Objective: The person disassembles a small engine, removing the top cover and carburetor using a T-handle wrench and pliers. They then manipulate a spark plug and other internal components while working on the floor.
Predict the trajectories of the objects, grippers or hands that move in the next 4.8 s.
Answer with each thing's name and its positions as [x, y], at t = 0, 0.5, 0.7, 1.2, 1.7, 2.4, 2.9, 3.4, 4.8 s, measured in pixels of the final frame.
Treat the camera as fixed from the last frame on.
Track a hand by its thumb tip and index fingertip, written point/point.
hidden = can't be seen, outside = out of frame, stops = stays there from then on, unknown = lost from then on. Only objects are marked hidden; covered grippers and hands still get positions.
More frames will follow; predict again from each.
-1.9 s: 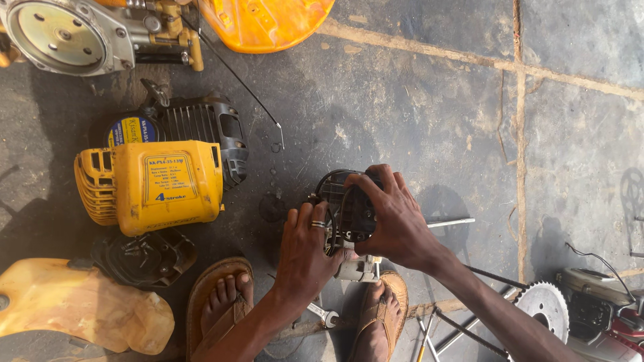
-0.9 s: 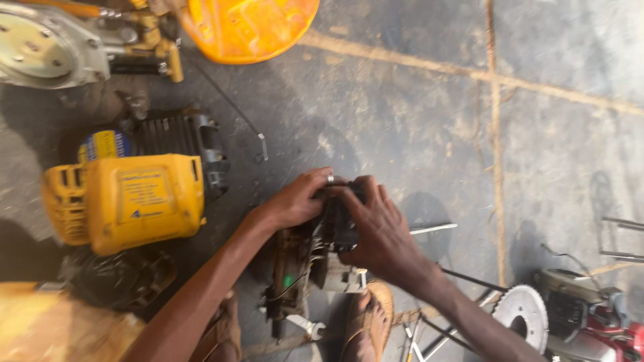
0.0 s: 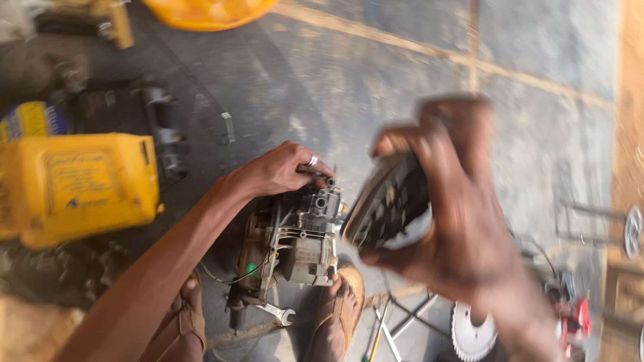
small metal engine block: [294, 239] [308, 243] [309, 244] [317, 245] [315, 237] [313, 234] [310, 242] stops
black air filter housing: [390, 201] [409, 213] [382, 197] stops
small metal carburetor: [322, 204] [322, 204] [322, 204] [322, 204] [337, 209] [353, 220] [312, 218] [256, 141] [240, 157]
left hand: [313, 185]/[336, 183] [326, 176]/[339, 168] [294, 177]/[316, 173] [314, 214]/[303, 215] [319, 243]/[305, 232] [322, 245]/[308, 233] [325, 227]/[323, 215] [266, 154]/[246, 130] [419, 302]/[406, 312]
right hand: [361, 250]/[388, 160] [398, 243]/[405, 179] [373, 223]/[379, 172] [357, 247]/[363, 200] [327, 236]/[322, 195] [336, 231]/[332, 199] [303, 245]/[306, 194] [374, 245]/[387, 204] [378, 286]/[357, 285]

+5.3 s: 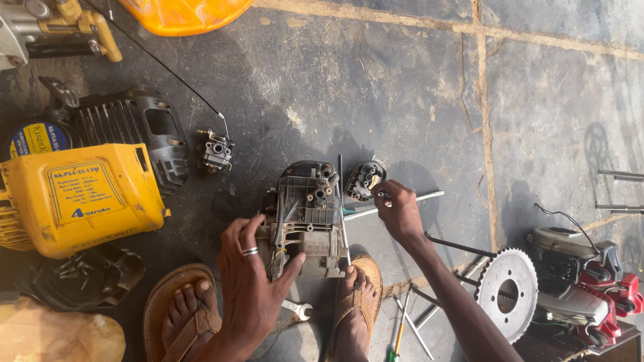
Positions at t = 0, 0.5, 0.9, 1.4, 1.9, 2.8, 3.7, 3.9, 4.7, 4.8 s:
small metal engine block: [304, 223] [304, 224] [301, 220] [298, 211] [304, 207] [299, 186] [294, 187] [301, 199] [305, 210] [304, 210]
left hand: [304, 257]/[259, 215] [291, 266]/[252, 216] [275, 260]/[247, 205] [252, 224]/[265, 162] [308, 225]/[277, 168] [286, 150]/[271, 127] [280, 146]/[262, 124] [285, 159]/[266, 133] [267, 228]/[248, 188] [297, 250]/[257, 192]
right hand: [378, 195]/[373, 191] [368, 195]/[366, 184] [374, 198]/[372, 188] [375, 203]/[375, 191] [354, 196]/[353, 162] [351, 192]/[356, 160] [338, 191]/[322, 200] [349, 201]/[335, 207] [357, 202]/[355, 205] [368, 197]/[359, 201]

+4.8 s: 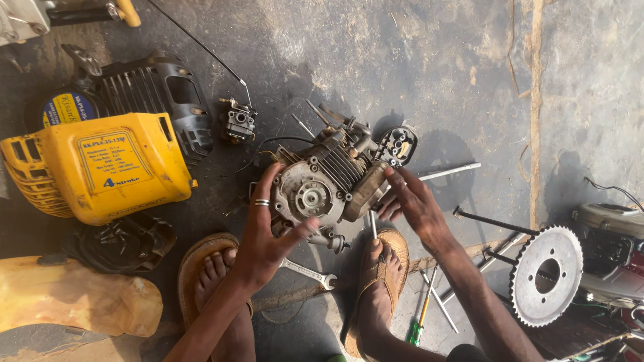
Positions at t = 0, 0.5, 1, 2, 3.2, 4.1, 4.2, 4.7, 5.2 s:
small metal engine block: [324, 184] [322, 181] [324, 185] [326, 192] [324, 188] [328, 182] [325, 183] [320, 181] [346, 156]
steel T-handle socket wrench: [425, 177] [425, 177] [429, 176] [462, 168] stops
black oil dipstick cap: [339, 243] [339, 243] [339, 243] [339, 243] [352, 242] [371, 238] stops
left hand: [315, 224]/[276, 165] [307, 209]/[279, 161] [303, 212]/[276, 164] [297, 202]/[251, 145] [321, 249]/[309, 172] [321, 237]/[289, 155] [316, 218]/[285, 157] [313, 221]/[284, 191] [329, 219]/[302, 184]
right hand: [391, 172]/[383, 176] [404, 196]/[398, 197] [368, 218]/[367, 213] [417, 211]/[417, 198] [347, 249]/[344, 244] [389, 180]/[380, 166] [383, 185]/[374, 163] [352, 191]/[360, 152] [375, 201]/[415, 117]

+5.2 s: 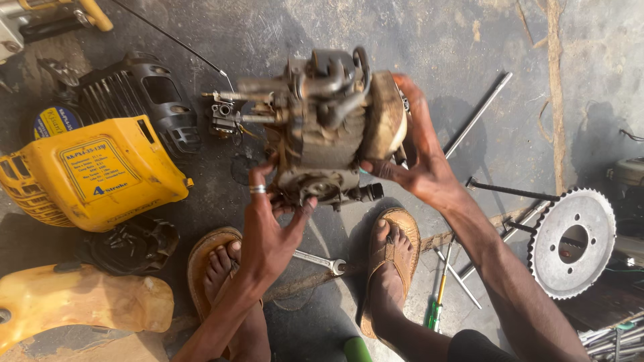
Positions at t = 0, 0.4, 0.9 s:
small metal engine block: [322, 131] [335, 155] [326, 178]
left hand: [315, 198]/[284, 165] [305, 234]/[292, 199] [331, 237]/[348, 166]
right hand: [362, 176]/[394, 78] [374, 200]/[402, 123] [360, 227]/[373, 157]

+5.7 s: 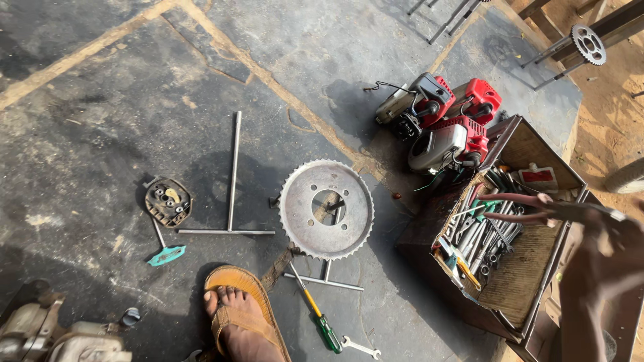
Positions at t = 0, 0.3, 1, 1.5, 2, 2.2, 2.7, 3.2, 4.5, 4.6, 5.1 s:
small metal engine block: [55, 340] outside outside outside outside outside outside outside outside outside outside
red-handled pliers: [558, 210] [418, 299] [301, 313] [230, 321] [203, 333] [191, 330] [167, 338] [160, 340] [195, 303] [192, 305] [226, 267]
black oil dipstick cap: [131, 318] [131, 318] [131, 318] [131, 318] [131, 318] [131, 318] [110, 329] [103, 334] hidden hidden [113, 337]
left hand: outside/[132, 328] outside outside outside outside outside outside outside outside outside outside
right hand: [586, 216]/[603, 203] [447, 263]/[449, 247] [283, 308]/[279, 280] [211, 325]/[218, 297] [184, 336]/[202, 306] [179, 333]/[191, 306] [174, 331]/[176, 343] [171, 344]/[174, 352] [228, 304]/[205, 287] [228, 293]/[188, 283] [263, 271]/[226, 250]

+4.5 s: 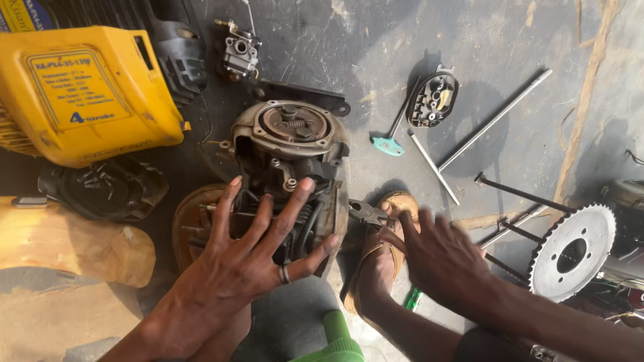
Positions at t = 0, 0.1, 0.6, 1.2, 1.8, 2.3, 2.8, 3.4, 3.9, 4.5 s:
small metal engine block: [287, 181] [285, 191] [286, 181] [276, 184] [270, 186] [272, 186] [269, 187] stops
red-handled pliers: [387, 223] [392, 226] [406, 207] [407, 190] stops
black oil dipstick cap: hidden hidden [349, 205] [342, 201] [343, 203] [343, 204] [343, 204] [339, 203] [340, 206] [360, 214]
left hand: [280, 246]/[332, 239] [280, 253]/[330, 240] [256, 257]/[305, 242] [260, 267]/[285, 249] [253, 261]/[278, 248] [253, 259]/[280, 246] [250, 256]/[280, 245] [253, 256]/[278, 245] [257, 259]/[277, 247] [253, 257]/[273, 245]
right hand: [416, 253]/[400, 216] [423, 246]/[401, 204] [423, 237]/[421, 194] [339, 210]/[341, 211] [346, 216]/[343, 205] [358, 214]/[355, 209] [358, 208]/[358, 202] [340, 218]/[345, 198] [338, 218]/[340, 199] [357, 228]/[363, 204]

